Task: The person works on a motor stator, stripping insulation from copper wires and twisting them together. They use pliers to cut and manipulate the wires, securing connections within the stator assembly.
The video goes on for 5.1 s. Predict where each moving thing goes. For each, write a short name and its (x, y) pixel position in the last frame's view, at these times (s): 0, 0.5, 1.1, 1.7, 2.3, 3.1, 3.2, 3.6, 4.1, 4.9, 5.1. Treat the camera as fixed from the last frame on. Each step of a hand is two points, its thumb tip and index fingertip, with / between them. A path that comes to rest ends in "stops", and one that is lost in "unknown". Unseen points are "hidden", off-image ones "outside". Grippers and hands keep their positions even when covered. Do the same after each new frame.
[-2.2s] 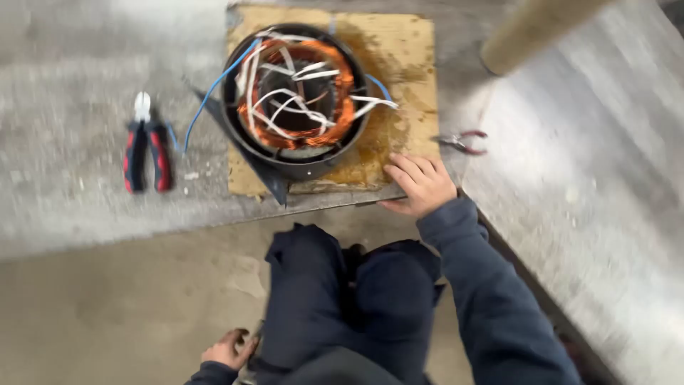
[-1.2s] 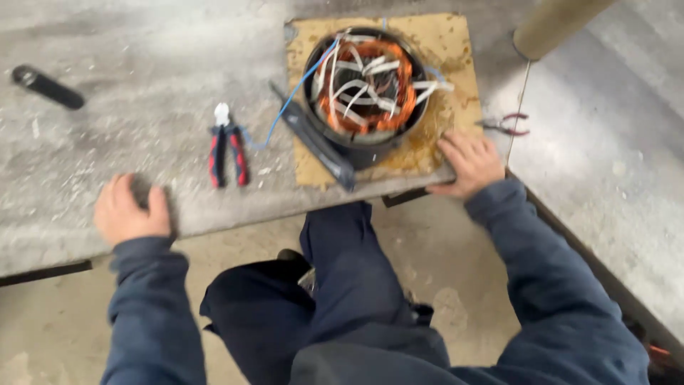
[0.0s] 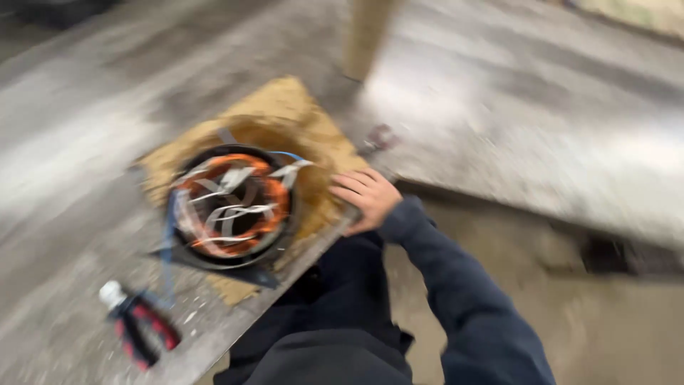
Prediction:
motor stator with copper windings in black housing: (232, 207) (232, 207) (232, 207) (245, 204) (238, 218) (256, 213) (255, 213) (252, 194) (241, 196) (221, 217) (220, 214)
right hand: (346, 234)/(333, 188) (360, 228)/(353, 181) (330, 249)/(322, 188) (293, 224)/(305, 180) (324, 225)/(323, 206) (307, 243)/(321, 175) (305, 239)/(316, 178) (316, 220)/(324, 181) (308, 222)/(314, 212) (301, 223)/(302, 216) (301, 223)/(302, 217)

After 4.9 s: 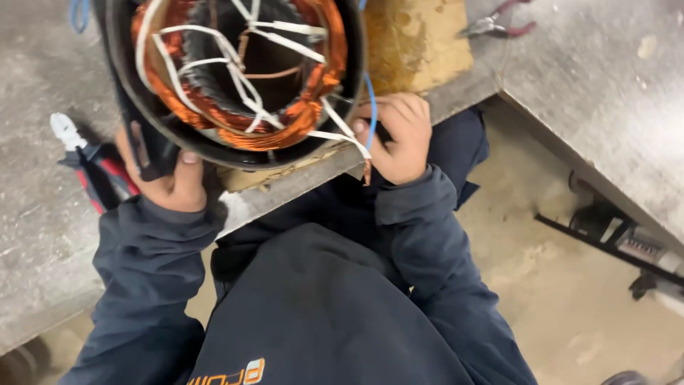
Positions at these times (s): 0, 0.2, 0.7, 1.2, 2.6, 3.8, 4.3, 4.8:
motor stator with copper windings in black housing: (237, 62) (237, 56) (255, 50) (261, 79) (215, 18) stops
left hand: (192, 148)/(142, 115) (197, 145)/(154, 113) (201, 141)/(148, 100) (213, 134)/(183, 98) (326, 146)/(345, 132) (331, 161)/(330, 140) (328, 150)/(346, 124) (329, 168)/(332, 146)
right hand: (356, 123)/(361, 113) (357, 123)/(361, 115) (369, 129)/(372, 122) (391, 150)/(369, 150) (380, 105)/(394, 111) (390, 164)/(369, 206) (347, 163)/(371, 156) (375, 162)/(359, 187)

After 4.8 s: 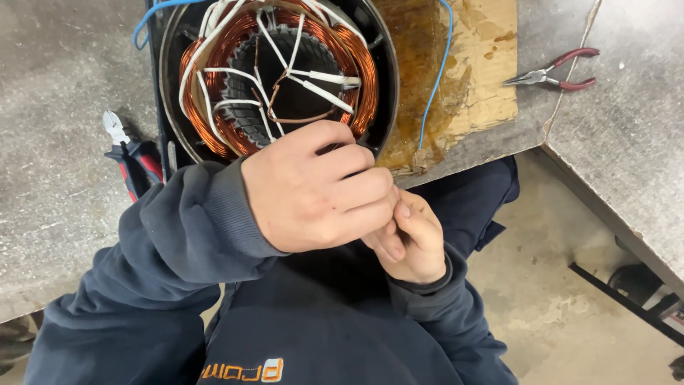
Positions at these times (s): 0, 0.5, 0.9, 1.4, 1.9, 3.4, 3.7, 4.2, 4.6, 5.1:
left hand: (369, 213)/(374, 194) (372, 196)/(380, 181) (365, 195)/(385, 178) (355, 180)/(382, 152) (346, 169)/(351, 149) (352, 165)/(335, 156) (353, 171)/(337, 161) (361, 188)/(365, 178) (360, 196)/(383, 161) (364, 195)/(376, 172)
right hand: (409, 203)/(392, 224) (432, 208)/(399, 229) (403, 204)/(405, 201) (387, 184)/(405, 163) (368, 161)/(366, 141) (383, 156)/(380, 152) (390, 141)/(381, 149) (421, 216)/(429, 178) (417, 210)/(430, 188) (408, 198)/(428, 191)

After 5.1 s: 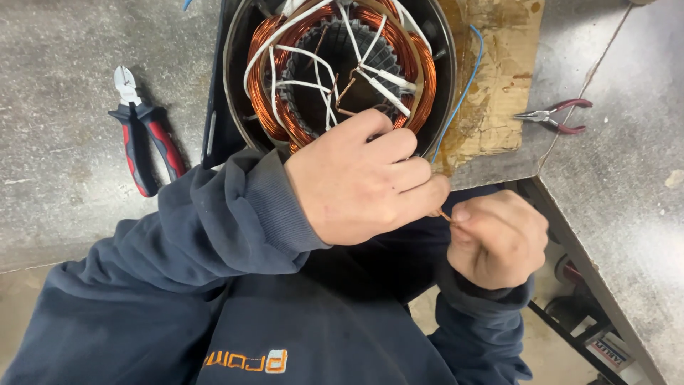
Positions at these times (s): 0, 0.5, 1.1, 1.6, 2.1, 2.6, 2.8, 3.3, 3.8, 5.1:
left hand: (416, 201)/(433, 180) (412, 195)/(465, 165) (412, 191)/(428, 178) (413, 186)/(448, 170) (414, 197)/(440, 183) (422, 198)/(433, 182) (422, 201)/(431, 185) (422, 208)/(415, 194) (412, 207)/(411, 196) (419, 211)/(418, 198)
right hand: (451, 210)/(472, 207) (422, 197)/(449, 176) (409, 176)/(436, 177) (424, 208)/(417, 191) (432, 204)/(412, 186) (489, 201)/(455, 178) (498, 203)/(452, 192) (452, 195)/(441, 200) (430, 206)/(434, 198) (456, 200)/(449, 185)

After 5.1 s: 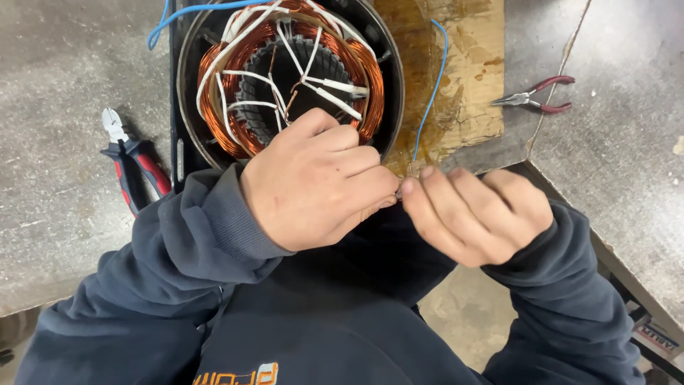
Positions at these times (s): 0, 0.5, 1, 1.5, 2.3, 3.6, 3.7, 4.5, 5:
small red-handled needle-nose pliers: (530, 98) (530, 98) (530, 98) (530, 98) (530, 98) (524, 115) (524, 116) (406, 214) (467, 287)
left hand: (386, 204)/(382, 192) (384, 180)/(385, 168) (378, 172)/(372, 163) (375, 171)/(374, 156) (384, 214)/(384, 200) (377, 211)/(395, 204) (376, 215)/(389, 209) (375, 211)/(398, 201) (375, 212)/(394, 204)
right hand: (424, 189)/(413, 176) (391, 228)/(413, 209) (384, 180)/(400, 164) (380, 203)/(383, 199) (495, 258)/(457, 251) (510, 120)/(524, 100) (508, 118)/(520, 101) (395, 222)/(377, 203) (484, 308)/(435, 268)

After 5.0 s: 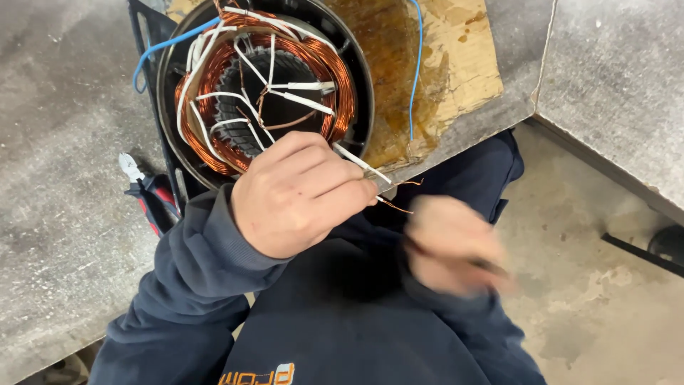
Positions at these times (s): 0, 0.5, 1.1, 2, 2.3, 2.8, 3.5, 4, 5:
small red-handled needle-nose pliers: (462, 260) (386, 193) (519, 250) (388, 222) (447, 317) (391, 204) (398, 211) (530, 282) hidden
left hand: (353, 198)/(369, 186) (353, 193)/(372, 185) (363, 196)/(373, 186) (357, 211)/(369, 209) (363, 208)/(375, 204) (364, 207)/(373, 203) (366, 197)/(371, 192) (363, 199)/(372, 198) (322, 192)/(339, 192)
right hand: (494, 280)/(441, 244) (371, 208)/(376, 186) (572, 290)/(505, 242) (361, 237)/(394, 198) (438, 325)/(442, 278) (382, 214)/(380, 197) (393, 223)/(389, 207) (563, 296)/(488, 255) (389, 197)/(397, 188)

